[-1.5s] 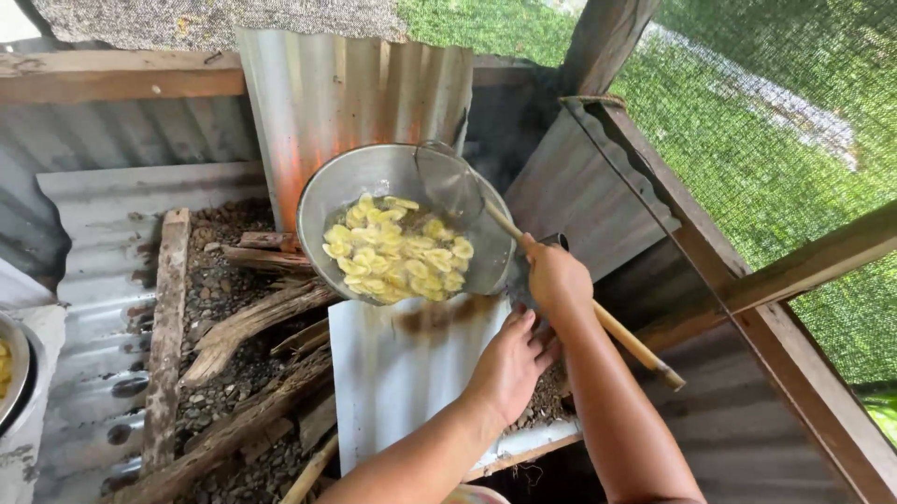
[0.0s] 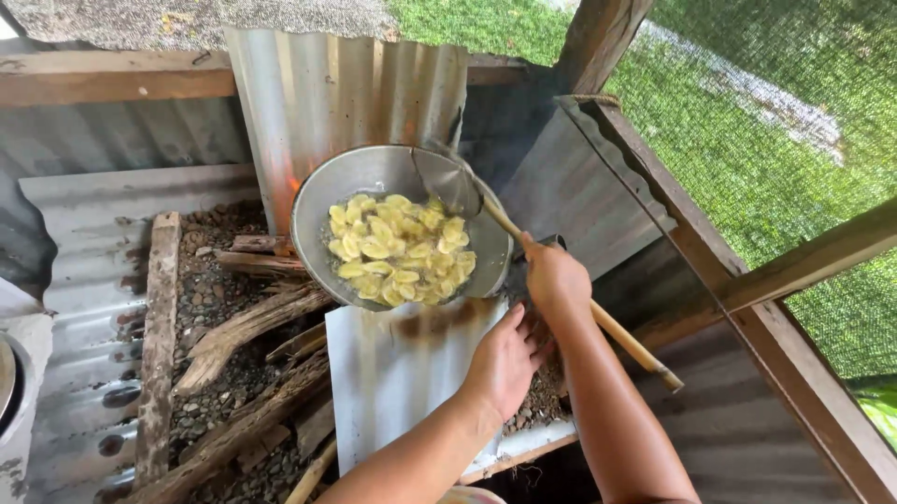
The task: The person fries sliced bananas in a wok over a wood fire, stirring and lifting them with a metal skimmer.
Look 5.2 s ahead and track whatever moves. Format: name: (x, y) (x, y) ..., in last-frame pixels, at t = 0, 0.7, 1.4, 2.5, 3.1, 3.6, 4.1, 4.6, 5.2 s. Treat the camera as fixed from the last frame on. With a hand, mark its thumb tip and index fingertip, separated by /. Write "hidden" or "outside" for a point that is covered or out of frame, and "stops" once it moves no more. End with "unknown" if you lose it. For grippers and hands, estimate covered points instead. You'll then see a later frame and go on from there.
wire mesh skimmer with long bamboo handle: (519, 235) (519, 284) (519, 244) (532, 244) (507, 247) (521, 272) (559, 254) (528, 240) (531, 282)
batch of yellow banana slices: (401, 249) (407, 236) (394, 254) (403, 241) (397, 253) (407, 241) (416, 242) (408, 248) (416, 238)
left hand: (515, 310)/(537, 300) (525, 303)/(545, 298) (519, 308)/(528, 293) (526, 305)/(537, 284) (522, 307)/(529, 283) (539, 312)/(547, 290) (567, 316)/(571, 294) (564, 303)/(558, 275) (549, 306)/(558, 284)
right hand: (535, 259)/(525, 233) (551, 314)/(528, 286) (538, 266)/(525, 251) (556, 273)/(542, 246) (517, 264)/(514, 257) (542, 304)/(523, 264) (577, 281)/(564, 250) (543, 248)/(525, 234) (561, 314)/(536, 281)

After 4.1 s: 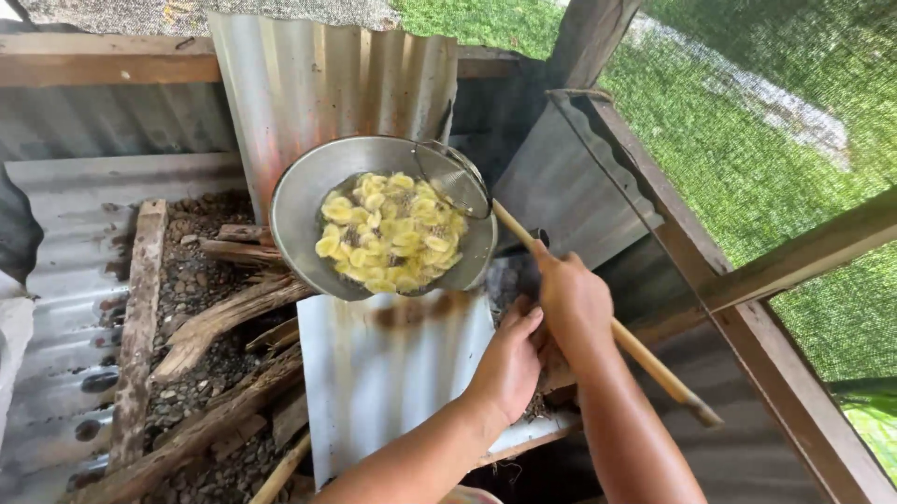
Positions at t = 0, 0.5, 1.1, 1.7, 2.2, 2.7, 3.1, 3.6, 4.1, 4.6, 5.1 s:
wire mesh skimmer with long bamboo handle: (535, 248) (506, 232) (504, 274) (519, 277) (501, 239) (479, 269) (490, 276) (499, 248) (481, 271) (497, 273) (493, 256)
batch of yellow banana slices: (391, 232) (383, 239) (387, 227) (381, 233) (369, 230) (371, 234) (383, 230) (383, 238) (382, 235) (385, 230) (383, 238)
left hand: (537, 310)/(545, 288) (535, 296)/(533, 269) (518, 300)/(531, 278) (522, 323)/(540, 291) (501, 294)/(511, 265) (495, 307)/(507, 277) (497, 307)/(511, 280) (497, 303)/(511, 285) (492, 299)/(514, 286) (502, 305)/(520, 287) (493, 300)/(505, 283)
right hand: (552, 275)/(541, 244) (521, 241)/(504, 227) (533, 308)/(509, 273) (535, 314)/(524, 294) (515, 265)/(504, 244) (503, 302)/(482, 264) (510, 302)/(495, 283) (519, 272)/(505, 246) (490, 288)/(492, 295) (518, 304)/(500, 268) (508, 275)/(496, 252)

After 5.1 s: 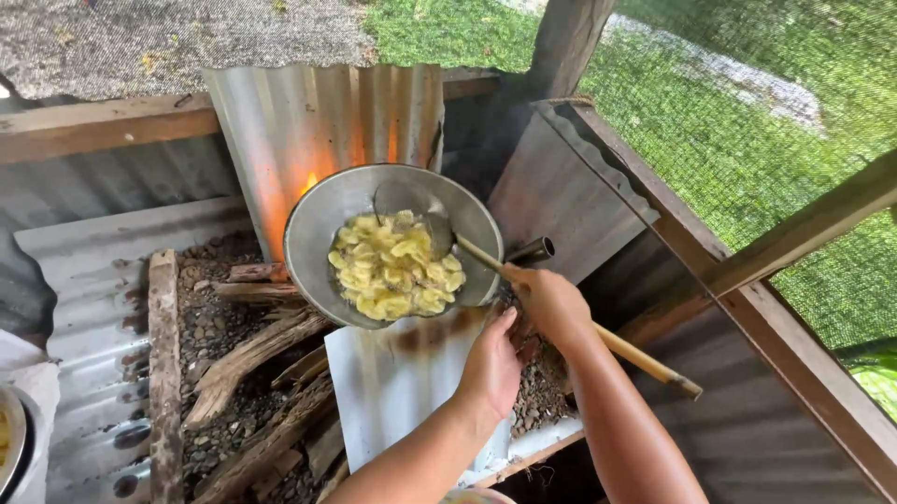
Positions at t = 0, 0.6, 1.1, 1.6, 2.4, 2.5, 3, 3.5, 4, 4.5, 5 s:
wire mesh skimmer with long bamboo handle: (503, 269) (490, 284) (522, 281) (509, 251) (516, 306) (532, 304) (505, 277) (496, 274) (508, 288) (502, 267) (494, 278)
left hand: (510, 312)/(518, 294) (494, 311)/(509, 297) (509, 316)/(523, 299) (505, 312)/(517, 298) (510, 312)/(526, 316) (518, 311)/(532, 312) (510, 313)/(523, 303) (503, 310)/(517, 305) (510, 312)/(522, 305) (506, 310)/(514, 291) (501, 306)/(512, 291)
right hand: (520, 286)/(505, 265) (513, 306)/(491, 275) (541, 306)/(525, 282) (524, 269)/(514, 249) (547, 337)/(518, 300) (549, 327)/(531, 306) (526, 298)/(511, 275) (521, 301)/(503, 269) (533, 319)/(515, 296) (526, 285)/(510, 263) (523, 310)/(501, 278)

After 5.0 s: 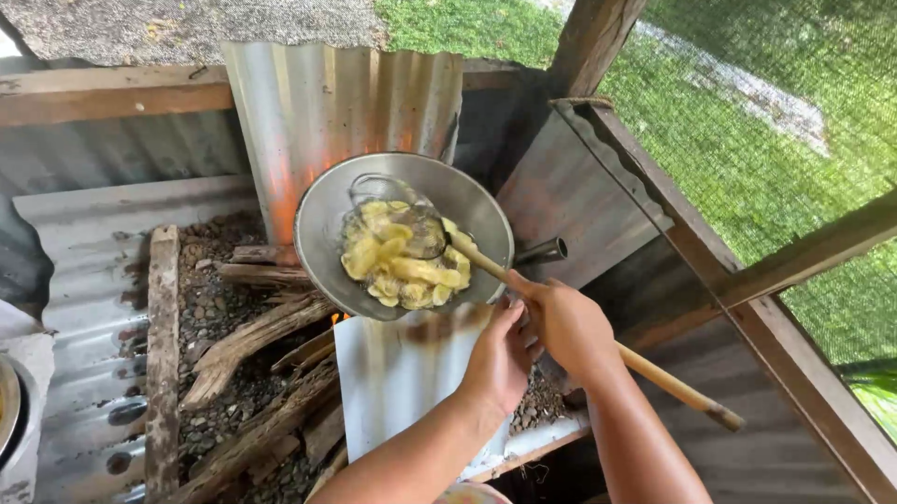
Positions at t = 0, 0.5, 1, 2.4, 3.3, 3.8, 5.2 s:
wire mesh skimmer with long bamboo handle: (509, 277) (503, 299) (540, 300) (510, 287) (530, 249) (510, 254) (522, 237)
left hand: (516, 306)/(526, 291) (513, 304)/(519, 291) (549, 338)/(529, 302) (534, 318)/(507, 286) (524, 311)/(497, 285) (527, 307)/(501, 286) (530, 301)/(497, 278)
right hand: (537, 311)/(515, 277) (520, 321)/(520, 313) (557, 340)/(539, 296) (520, 314)/(506, 278) (543, 274)/(534, 243) (519, 280)/(509, 248) (540, 254)/(524, 232)

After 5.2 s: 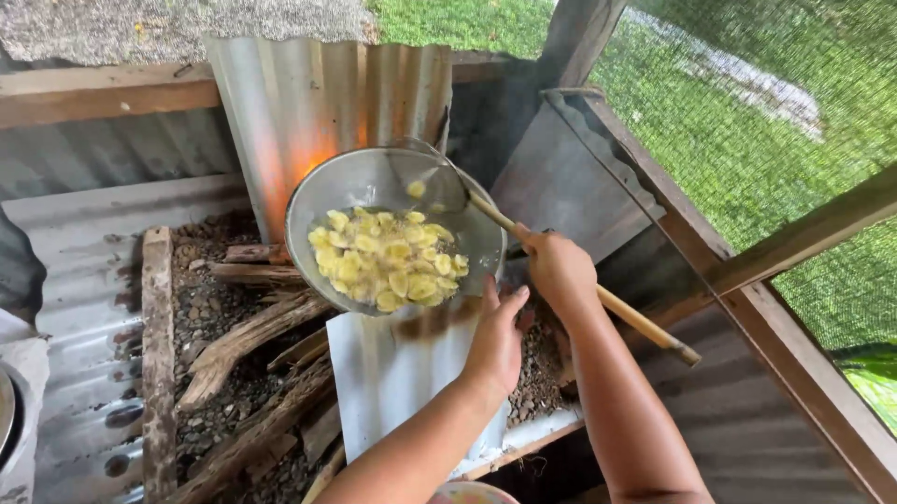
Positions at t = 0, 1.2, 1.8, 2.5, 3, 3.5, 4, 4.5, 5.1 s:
wire mesh skimmer with long bamboo handle: (517, 231) (550, 270) (510, 273) (521, 281) (540, 256) (508, 275) (531, 264) (533, 273) (515, 265)
batch of yellow banana slices: (387, 258) (401, 248) (398, 253) (413, 243) stops
left hand: (524, 295)/(493, 272) (560, 322)/(535, 296) (538, 303)/(508, 281) (537, 309)/(514, 285) (528, 302)/(521, 286) (535, 283)/(561, 290) (591, 328)/(563, 293) (631, 377)/(553, 297) (559, 329)/(533, 301)
right hand: (535, 249)/(519, 226) (565, 316)/(555, 263) (525, 303)/(512, 268) (532, 311)/(521, 273) (555, 297)/(558, 260) (542, 322)/(535, 305) (561, 316)/(557, 276) (569, 323)/(562, 287) (546, 320)/(544, 277)

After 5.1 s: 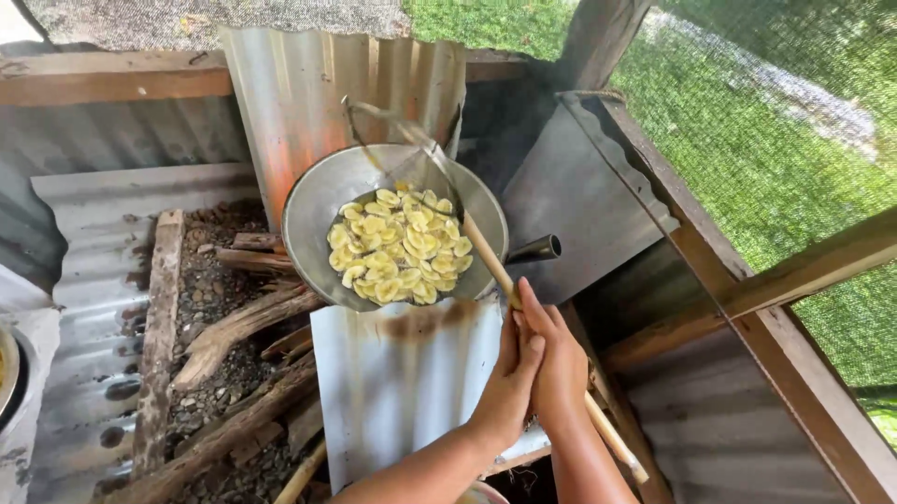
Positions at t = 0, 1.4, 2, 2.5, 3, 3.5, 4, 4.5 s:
wire mesh skimmer with long bamboo handle: (493, 266) (506, 245) (500, 293) (486, 298) (491, 262) (474, 273) (507, 277) (515, 251)
batch of yellow banana slices: (399, 246) (383, 251) (378, 255) (391, 243) (384, 254) stops
left hand: (534, 335)/(516, 304) (473, 312)/(479, 293) (498, 328)/(503, 303) (493, 311)/(511, 296) (488, 304)/(502, 288) (488, 310)/(502, 293) (506, 310)/(526, 300) (502, 305)/(508, 293)
right hand: (523, 325)/(523, 280) (524, 270)/(514, 248) (519, 324)/(501, 284) (508, 325)/(489, 296) (508, 282)/(497, 263) (495, 301)/(481, 272) (531, 308)/(513, 280) (525, 267)/(519, 248)

